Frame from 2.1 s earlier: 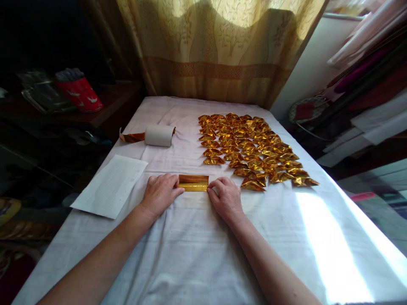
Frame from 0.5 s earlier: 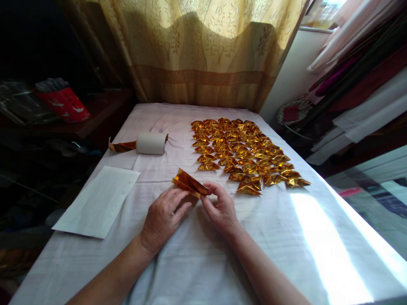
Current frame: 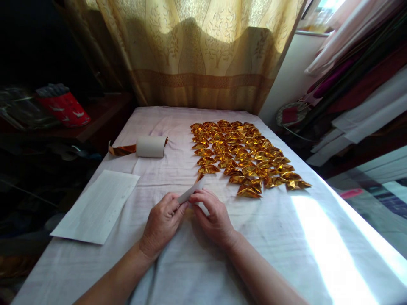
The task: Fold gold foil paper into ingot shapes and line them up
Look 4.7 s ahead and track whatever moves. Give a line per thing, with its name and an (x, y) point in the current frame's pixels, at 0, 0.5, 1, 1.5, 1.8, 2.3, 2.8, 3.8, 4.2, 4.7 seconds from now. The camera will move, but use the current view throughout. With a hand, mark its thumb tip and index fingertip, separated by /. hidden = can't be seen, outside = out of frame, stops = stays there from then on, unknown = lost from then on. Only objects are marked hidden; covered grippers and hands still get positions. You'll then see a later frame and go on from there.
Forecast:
left hand: (185, 202)/(189, 208) (178, 204)/(188, 193) (181, 211)/(185, 207) (181, 206)/(181, 207) (183, 204)/(177, 208) (181, 204)/(175, 207) (181, 204)/(181, 202) (178, 202)/(183, 199) (185, 218)/(187, 209) (182, 205)/(181, 194)
right hand: (198, 205)/(190, 200) (203, 199)/(195, 195) (197, 207)/(193, 208) (204, 199)/(204, 203) (203, 197)/(207, 201) (204, 197)/(207, 200) (197, 199)/(202, 198) (208, 198)/(209, 198) (208, 197)/(209, 197) (207, 198)/(207, 187)

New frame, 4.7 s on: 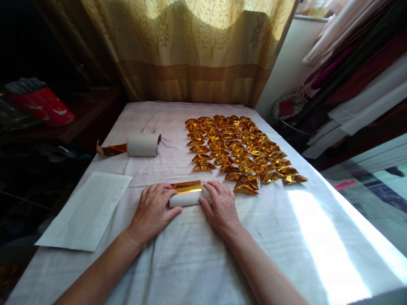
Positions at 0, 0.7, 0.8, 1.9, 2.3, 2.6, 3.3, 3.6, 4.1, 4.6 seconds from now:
left hand: (177, 206)/(176, 195) (171, 198)/(169, 187) (170, 197)/(163, 177) (186, 218)/(189, 205) (176, 202)/(178, 197) (179, 207)/(181, 202) (184, 216)/(188, 204) (184, 215)/(187, 205) (180, 222)/(185, 208) (165, 230)/(172, 214)
right hand: (203, 197)/(203, 186) (203, 199)/(198, 200) (201, 200)/(196, 202) (197, 214)/(193, 205) (197, 199)/(194, 201) (196, 196)/(196, 199) (196, 194)/(196, 194) (191, 197)/(195, 198) (200, 199)/(198, 198) (201, 198)/(197, 197)

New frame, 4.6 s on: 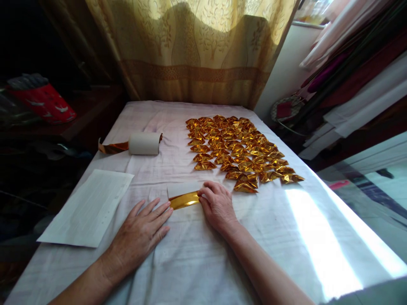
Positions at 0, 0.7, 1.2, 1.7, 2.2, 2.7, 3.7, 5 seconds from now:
left hand: (167, 227)/(174, 212) (171, 206)/(183, 200) (178, 203)/(180, 206) (181, 206)/(181, 205) (181, 201)/(177, 203) (180, 200)/(176, 203) (176, 199)/(176, 201) (179, 212)/(184, 204)
right hand: (203, 196)/(199, 195) (202, 195)/(199, 194) (190, 204)/(187, 200) (190, 205)/(188, 205) (187, 201)/(189, 205) (186, 200)/(189, 203) (192, 202)/(191, 205) (191, 206)/(189, 207)

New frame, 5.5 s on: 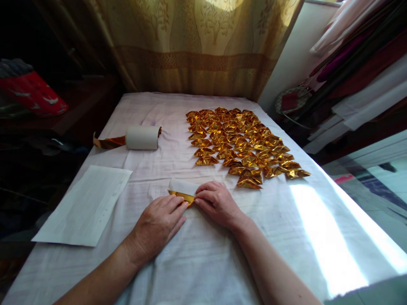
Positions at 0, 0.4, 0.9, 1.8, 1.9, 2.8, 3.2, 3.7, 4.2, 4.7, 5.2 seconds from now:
gold foil paper sheet: (182, 193) (182, 191) (182, 192) (181, 192) (181, 192) (184, 201) (186, 203) (187, 199) (185, 196) stops
left hand: (184, 215)/(189, 205) (184, 215)/(187, 205) (183, 216)/(190, 205) (182, 212)/(189, 205) (182, 211)/(188, 205) (176, 200)/(175, 197) (177, 206)/(178, 203) (178, 203)/(177, 205) (176, 200)/(175, 198) stops
right hand: (195, 200)/(195, 201) (193, 196)/(197, 199) (193, 195)/(197, 198) (195, 197)/(188, 197) (194, 198)/(189, 198) (188, 209)/(189, 201) (196, 201)/(192, 199) (195, 198)/(196, 200) (195, 194)/(198, 194) stops

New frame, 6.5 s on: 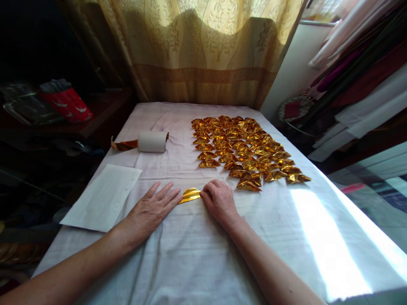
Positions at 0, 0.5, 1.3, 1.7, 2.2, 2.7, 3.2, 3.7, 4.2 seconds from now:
left hand: (165, 204)/(182, 198) (183, 203)/(180, 198) (185, 197)/(190, 189) (191, 201)/(196, 200) (182, 197)/(187, 198) (184, 201)/(183, 203) (186, 208)/(184, 205) stops
right hand: (202, 191)/(203, 194) (202, 192)/(203, 194) (199, 197)/(201, 194) (196, 201)/(197, 199) (202, 198)/(194, 196) (192, 211)/(189, 209) (191, 203)/(192, 205) (190, 202)/(192, 204) (190, 203)/(193, 200)

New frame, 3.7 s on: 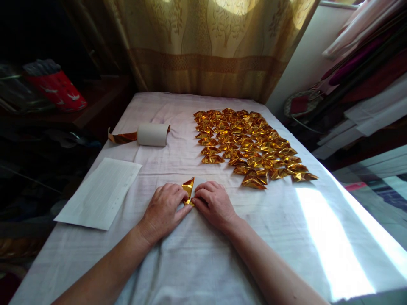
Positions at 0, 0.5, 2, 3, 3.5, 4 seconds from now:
left hand: (189, 205)/(186, 203) (189, 204)/(186, 202) (186, 202)/(186, 200) (184, 206)/(193, 201) (183, 207)/(189, 207) (169, 197)/(170, 198)
right hand: (192, 199)/(195, 201) (192, 200)/(195, 197) (199, 198)/(195, 198) (197, 193)/(199, 194) (199, 193)/(192, 192) (193, 199)/(190, 194)

